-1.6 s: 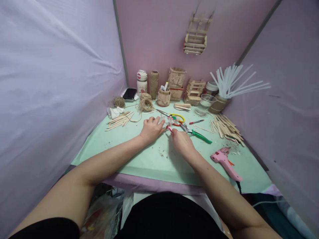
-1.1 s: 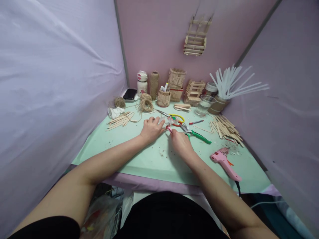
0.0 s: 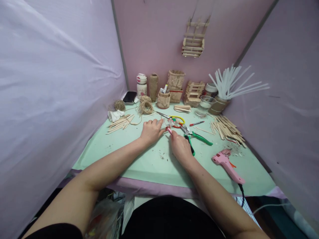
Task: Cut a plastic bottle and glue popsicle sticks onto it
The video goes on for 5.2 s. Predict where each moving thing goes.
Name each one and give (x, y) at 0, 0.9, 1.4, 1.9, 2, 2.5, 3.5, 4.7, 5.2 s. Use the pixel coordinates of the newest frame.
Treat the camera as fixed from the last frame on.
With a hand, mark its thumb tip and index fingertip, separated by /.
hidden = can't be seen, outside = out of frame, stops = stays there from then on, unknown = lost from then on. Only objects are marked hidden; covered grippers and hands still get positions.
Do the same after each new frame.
clear plastic bottle with green cap: (163, 125) (163, 125) (163, 126) (163, 125) (163, 125) (163, 125) (162, 124) (159, 120) (159, 120)
small red utility knife: (170, 131) (169, 131) (169, 132) (169, 132) (169, 132) (169, 132) (168, 131) hidden (168, 121)
right hand: (172, 135)/(172, 133) (174, 137)/(172, 133) (174, 137)/(172, 133) (174, 138)/(172, 135) (174, 138)/(171, 135) (174, 138)/(171, 136) (173, 134)/(171, 134) (172, 124)/(170, 123) (171, 124)/(169, 123)

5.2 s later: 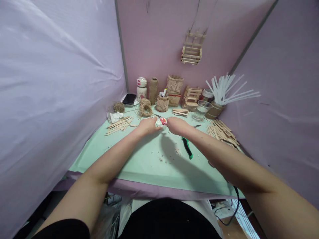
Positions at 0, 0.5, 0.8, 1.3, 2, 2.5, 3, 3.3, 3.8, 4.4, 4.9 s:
clear plastic bottle with green cap: (159, 123) (158, 122) (158, 123) (158, 123) (162, 127) (162, 128) (162, 127) (163, 128) (163, 127) (158, 123) (157, 122)
small red utility knife: (166, 124) (166, 123) (167, 124) (167, 129) (168, 134) (168, 136) (167, 135) (168, 134) (168, 134) (167, 126) (166, 121)
left hand: (162, 128)/(156, 123) (162, 127)/(156, 122) (163, 127)/(156, 122) (162, 128)/(156, 122) (163, 134)/(162, 122) (164, 133)/(163, 121) (164, 134)/(163, 122) (164, 133)/(163, 122) (163, 134)/(163, 121) (161, 128)/(158, 118) (161, 126)/(156, 122)

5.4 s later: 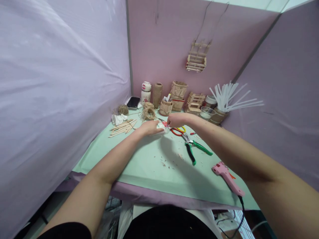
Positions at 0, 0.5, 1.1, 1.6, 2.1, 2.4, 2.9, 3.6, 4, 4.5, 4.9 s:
small red utility knife: (168, 124) (169, 126) (169, 124) (168, 124) (168, 132) (172, 124) (167, 126) (167, 129) (167, 125) stops
right hand: (173, 126)/(172, 127) (173, 127)/(172, 130) (172, 126)/(172, 128) (172, 127)/(172, 129) (170, 133)/(171, 132) (174, 124)/(174, 127) (170, 126)/(169, 129) (170, 131)/(169, 133) (171, 128)/(168, 129) stops

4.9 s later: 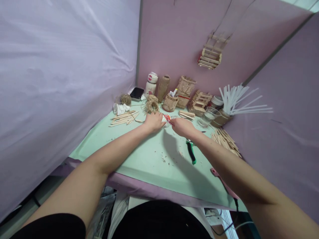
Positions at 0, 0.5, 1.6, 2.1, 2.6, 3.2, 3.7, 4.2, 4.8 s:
right hand: (174, 125)/(171, 126) (174, 126)/(170, 127) (172, 128)/(168, 126) (172, 130)/(168, 125) (172, 129)/(168, 125) (173, 127)/(169, 128) (172, 130)/(168, 126) stops

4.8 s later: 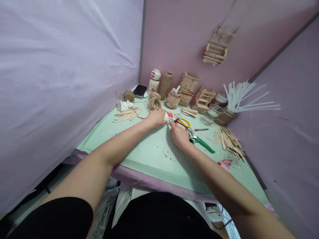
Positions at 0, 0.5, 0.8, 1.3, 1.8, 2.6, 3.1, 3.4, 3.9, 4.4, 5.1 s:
small red utility knife: (170, 121) (170, 124) (169, 125) (170, 122) (175, 122) stops
left hand: (168, 121)/(164, 112) (168, 121)/(164, 112) (168, 121)/(164, 112) (167, 122)/(163, 113) (170, 125)/(165, 116) (170, 126)/(170, 115) (171, 126)/(171, 116) (171, 125)/(171, 114) stops
right hand: (174, 128)/(170, 123) (172, 130)/(169, 124) (172, 130)/(170, 125) (174, 127)/(171, 127) (178, 123)/(175, 125) (180, 123)/(177, 125) (179, 124)/(177, 124) (179, 123)/(178, 125) (181, 124)/(178, 126) (179, 125)/(177, 126) (180, 127)/(176, 128)

